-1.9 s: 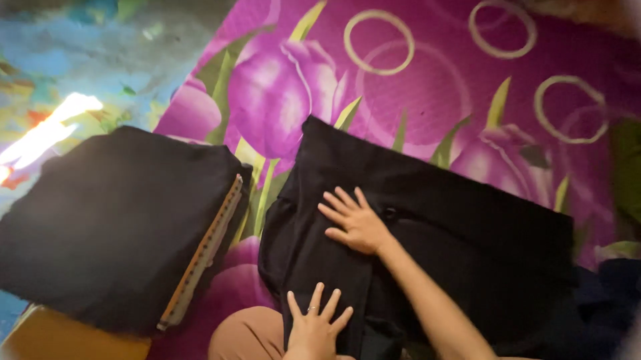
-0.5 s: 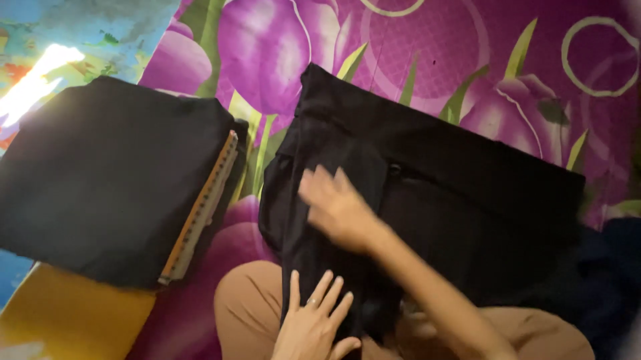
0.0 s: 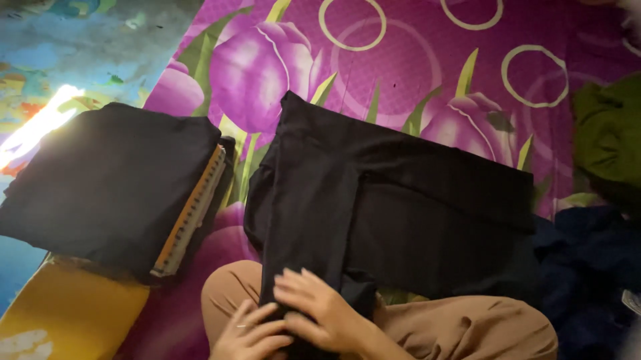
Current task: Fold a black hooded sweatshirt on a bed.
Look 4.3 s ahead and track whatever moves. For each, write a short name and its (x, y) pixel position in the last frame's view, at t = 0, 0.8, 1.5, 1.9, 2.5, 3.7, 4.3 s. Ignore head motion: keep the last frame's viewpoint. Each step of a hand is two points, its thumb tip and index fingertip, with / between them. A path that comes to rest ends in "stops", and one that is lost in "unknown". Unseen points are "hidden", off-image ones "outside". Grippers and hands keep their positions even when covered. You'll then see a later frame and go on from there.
black hooded sweatshirt: (386, 215) (420, 220) (392, 184) (388, 188) (390, 183) (374, 187) (372, 186)
left hand: (285, 354)/(285, 336) (373, 235)/(371, 212) (330, 120)/(327, 115) (331, 115)/(331, 109) (379, 161)/(379, 142) (436, 178)/(435, 160) (431, 175)/(424, 155)
right hand: (292, 314)/(281, 288) (404, 220)/(402, 212) (501, 184)/(502, 183) (501, 191)/(513, 187) (385, 161)/(394, 145) (437, 183)/(449, 167) (459, 186)/(474, 174)

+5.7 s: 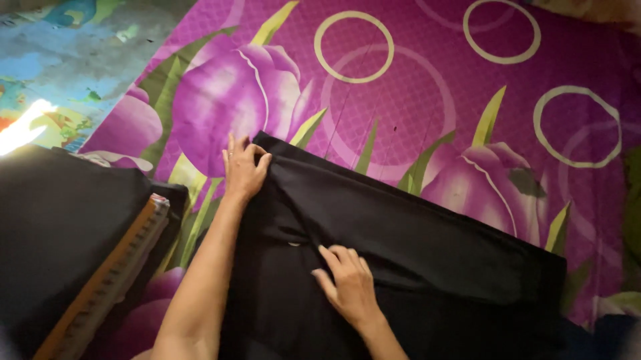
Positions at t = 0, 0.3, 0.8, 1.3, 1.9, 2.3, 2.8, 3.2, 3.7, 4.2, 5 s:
black hooded sweatshirt: (371, 275) (362, 271) (358, 264) (365, 271) (361, 272) (375, 282) (364, 284) (373, 288) (374, 292) (377, 292) (379, 236)
left hand: (269, 155)/(264, 153) (270, 149)/(264, 145) (298, 158)/(288, 136) (344, 200)/(343, 176) (342, 199)/(341, 174) (359, 250)/(359, 220) (267, 275)/(246, 241) (204, 301)/(221, 288) (205, 338)/(215, 328) (212, 286)/(224, 274) (262, 269)/(251, 258)
right hand: (320, 271)/(325, 249) (321, 271)/(320, 260) (339, 217)/(354, 193) (353, 219)/(366, 198) (509, 263)/(540, 257) (459, 284)/(486, 266) (476, 328)/(508, 325) outside outside outside (548, 348)/(561, 334)

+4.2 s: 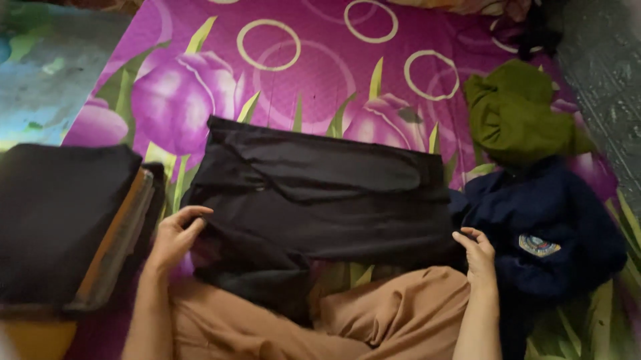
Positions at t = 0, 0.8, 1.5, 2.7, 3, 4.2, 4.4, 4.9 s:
black hooded sweatshirt: (322, 200) (319, 171) (316, 171) (320, 175) (315, 185) (305, 183) (305, 184) (300, 186)
left hand: (202, 221)/(209, 212) (238, 207)/(227, 206) (226, 105)/(230, 109) (213, 177)/(207, 174) (199, 188)/(189, 182) (319, 205)/(316, 181) (320, 205)/(317, 181) (398, 217)/(396, 197)
right hand: (456, 234)/(463, 228) (442, 215)/(447, 205) (434, 190)/(446, 195) (431, 194)/(438, 195) (428, 201)/(436, 200) (350, 206)/(354, 185) (346, 211)/(349, 190) (395, 200)/(400, 181)

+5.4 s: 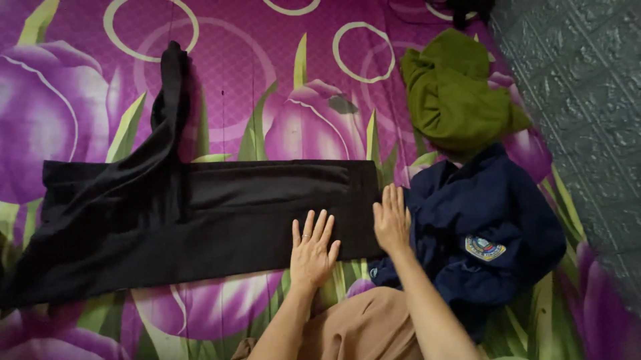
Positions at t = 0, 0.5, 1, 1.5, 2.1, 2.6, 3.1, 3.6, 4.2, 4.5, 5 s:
black hooded sweatshirt: (210, 225) (207, 227) (243, 205) (250, 215) (250, 220) (237, 222) (242, 196) (248, 197) (248, 195) (241, 193) (232, 194)
left hand: (339, 242)/(330, 216) (327, 239)/(314, 214) (237, 255)/(214, 226) (164, 252)/(129, 229) (130, 259)/(91, 232) (121, 218)/(97, 200) (137, 208)/(120, 200) (124, 199)/(117, 197) (118, 195)/(114, 198) (115, 194)/(112, 197) (224, 203)/(206, 177)
right hand: (376, 206)/(387, 187) (327, 212)/(330, 187) (274, 223)/(277, 193) (173, 255)/(170, 222) (167, 254)/(164, 221) (183, 194)/(184, 190) (210, 72)/(220, 76) (249, 57)/(261, 47) (254, 59)/(280, 50) (246, 51)/(273, 32) (227, 64)/(239, 42)

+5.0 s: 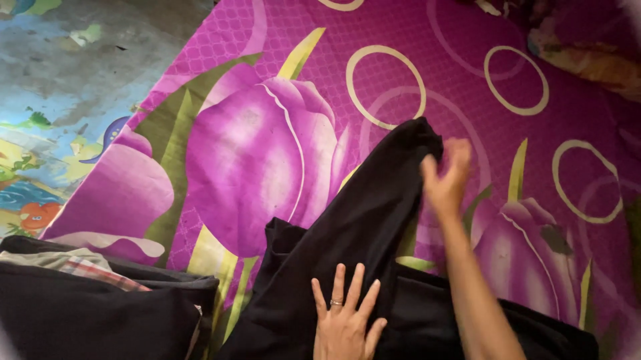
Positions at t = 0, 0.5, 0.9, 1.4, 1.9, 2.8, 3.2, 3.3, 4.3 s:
black hooded sweatshirt: (396, 315) (398, 312) (396, 305) (394, 305) (399, 308) (402, 318) (414, 347) (403, 355) (422, 352)
left hand: (385, 323)/(377, 285) (392, 331)/(355, 267) (392, 327)/(352, 266) (391, 325)/(347, 265) (394, 329)/(350, 263) (302, 290)/(300, 260) (284, 294)/(274, 258) (273, 300)/(268, 263) (237, 325)/(254, 308)
right hand: (428, 158)/(453, 142) (378, 158)/(377, 134) (421, 133)/(421, 122) (346, 275)/(326, 244) (368, 161)/(370, 134) (419, 138)/(411, 124) (546, 264)/(547, 257) (549, 338)/(551, 333) outside

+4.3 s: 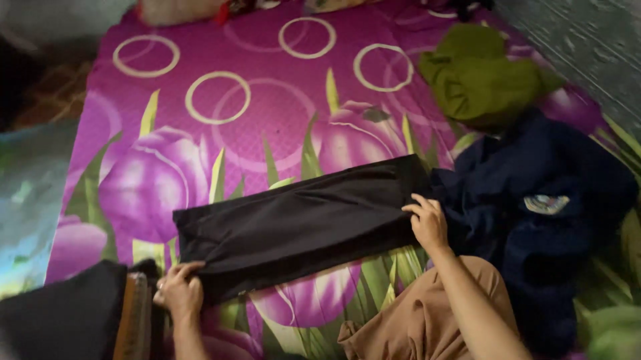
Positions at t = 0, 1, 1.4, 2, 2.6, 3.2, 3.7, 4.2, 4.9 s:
black hooded sweatshirt: (306, 228) (299, 228) (296, 233) (298, 225) (289, 227) (283, 230) (294, 231) stops
left hand: (192, 280)/(197, 266) (277, 214)/(267, 201) (285, 200)/(285, 199) (283, 223)/(284, 206) (293, 219)/(282, 199) (287, 219)/(269, 204) (293, 226)/(277, 209) (227, 260)/(211, 240) (215, 265)/(199, 248)
right hand: (414, 217)/(404, 208) (387, 188)/(390, 182) (389, 196)/(394, 194) (390, 187)/(392, 178) (368, 197)/(378, 177) (380, 198)/(391, 183) (337, 212)/(343, 192) (286, 229)/(288, 205) (286, 225)/(288, 204)

